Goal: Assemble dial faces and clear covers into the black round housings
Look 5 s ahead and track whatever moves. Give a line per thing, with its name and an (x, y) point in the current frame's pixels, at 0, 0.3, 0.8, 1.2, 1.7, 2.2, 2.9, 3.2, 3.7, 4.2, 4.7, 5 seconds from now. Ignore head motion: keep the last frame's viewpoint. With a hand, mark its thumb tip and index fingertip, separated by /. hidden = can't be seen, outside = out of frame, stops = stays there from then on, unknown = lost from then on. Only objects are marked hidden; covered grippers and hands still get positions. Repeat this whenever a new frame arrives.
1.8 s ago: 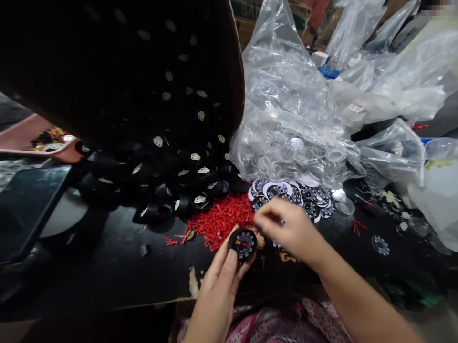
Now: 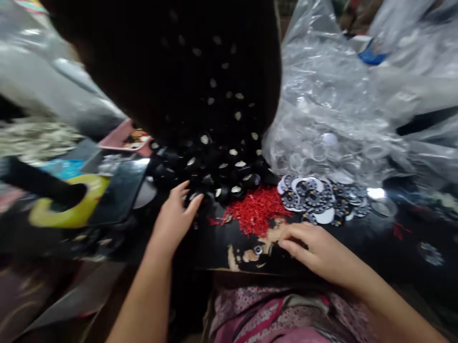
black round housing: (189, 197) (219, 224) (257, 235) (264, 231) (277, 226) (283, 249) (261, 232) (250, 230) (270, 230) (271, 229) (275, 226) (285, 234)
printed dial face: hidden hidden (307, 202) (285, 222) (283, 228) (285, 255) (263, 232) (251, 231) (273, 233) (273, 230) (281, 233) (286, 235)
red gauge needle: hidden hidden hidden hidden hidden hidden hidden hidden (275, 235) (275, 232) (282, 235) (286, 236)
left hand: (206, 195)/(192, 181) (205, 218)/(212, 213) (242, 224)/(256, 218) (245, 226)/(259, 213) (277, 232)/(273, 214) (289, 254)/(288, 238) (260, 232)/(260, 222) (252, 229)/(251, 216) (275, 236)/(271, 223) (274, 235)/(273, 219) (275, 232)/(273, 218) (277, 231)/(278, 220)
right hand: (285, 239)/(282, 245) (292, 203)/(289, 187) (309, 197)/(307, 199) (290, 219)/(286, 212) (285, 220)/(284, 219) (295, 248)/(286, 237) (279, 231)/(281, 232) (277, 234)/(280, 241) (280, 232)/(284, 242) (281, 236)/(283, 242) (282, 231)/(284, 238) (308, 172)/(304, 157)

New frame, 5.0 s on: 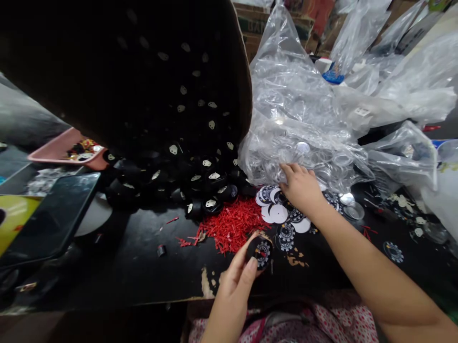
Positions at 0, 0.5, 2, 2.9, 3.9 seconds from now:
black round housing: (260, 252) (252, 243) hidden hidden hidden
printed dial face: (262, 252) (253, 243) hidden hidden hidden
red gauge needle: (262, 253) (253, 243) hidden hidden hidden
black round housing: (195, 210) (195, 210) (181, 214) (236, 247) (252, 250)
left hand: (252, 250)/(254, 235) (241, 238)/(254, 231) (194, 216)/(175, 200) (222, 240)/(231, 225) (248, 247)/(253, 236)
right hand: (283, 181)/(280, 167) (261, 236)/(248, 224) (256, 258)/(251, 265) (260, 258)/(257, 254) (259, 243)/(248, 244)

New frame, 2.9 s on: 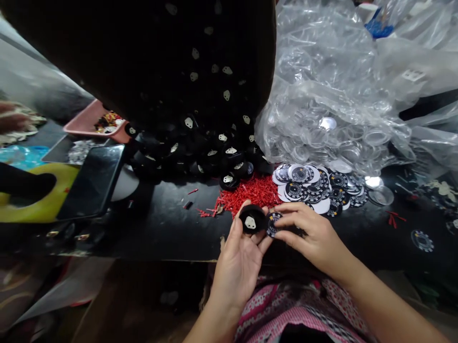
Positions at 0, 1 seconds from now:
black round housing: (252, 221) (268, 225)
left hand: (239, 213)/(246, 200) (264, 221)/(268, 212)
right hand: (275, 232)/(272, 228) (275, 218)/(265, 218)

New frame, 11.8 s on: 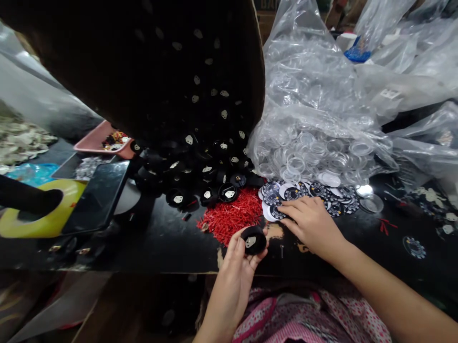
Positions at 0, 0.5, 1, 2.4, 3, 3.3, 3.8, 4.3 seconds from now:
black round housing: (253, 240) (252, 232) (254, 233) (259, 236) (271, 235) (275, 238) (267, 259) (231, 254)
printed dial face: (278, 211) (287, 210) (280, 232) (282, 231) (276, 237) (279, 241) (268, 262) (231, 255)
left hand: (240, 235)/(250, 229) (239, 227)/(253, 217) (238, 228)/(253, 215) (245, 233)/(258, 224) (265, 236)/(267, 222) (271, 241)/(271, 225) (268, 259)/(266, 244) (233, 253)/(230, 246)
right hand: (284, 216)/(279, 210) (302, 221)/(290, 213) (283, 227)/(279, 215) (303, 232)/(293, 230) (282, 231)/(280, 234) (281, 229)/(285, 236) (284, 255)/(283, 259) (257, 233)/(259, 236)

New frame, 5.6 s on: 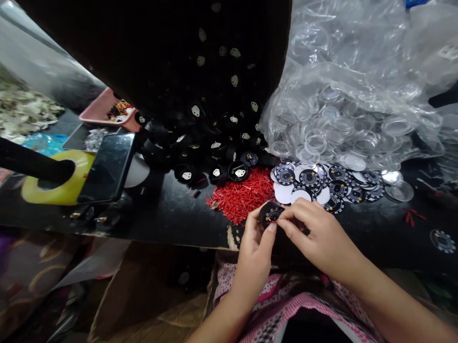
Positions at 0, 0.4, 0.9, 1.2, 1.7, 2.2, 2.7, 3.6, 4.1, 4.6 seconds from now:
black round housing: (270, 215) (272, 219) (272, 220) (274, 217) (263, 213) (279, 217) (278, 218) (204, 274) hidden hidden
printed dial face: (272, 216) (276, 220) (271, 217) (268, 215) (263, 213) (280, 217) (280, 218) hidden hidden hidden
red gauge needle: (274, 221) (277, 223) (272, 220) (268, 217) (263, 214) (279, 217) hidden hidden hidden hidden
clear round cover: hidden hidden hidden hidden hidden (314, 161) (280, 217) hidden hidden hidden
black round housing: (186, 174) (186, 174) (186, 174) (186, 174) (186, 174) (186, 174) (186, 174) (186, 174) (184, 176) (251, 232)
left hand: (274, 220)/(272, 208) (277, 224)/(274, 214) (276, 226)/(273, 214) (276, 222)/(272, 203) (256, 215)/(261, 203) (266, 211)/(277, 208) (275, 212)/(282, 202) (210, 272)/(209, 251) (198, 178)/(183, 161) (254, 229)/(245, 208)
right hand: (281, 219)/(282, 228) (285, 222)/(288, 233) (283, 226)/(293, 240) (285, 220)/(282, 224) (289, 220)/(280, 211) (310, 164)/(306, 158) (290, 213)/(275, 200) (261, 215)/(261, 227) (280, 227)/(276, 229) (304, 203)/(301, 184)

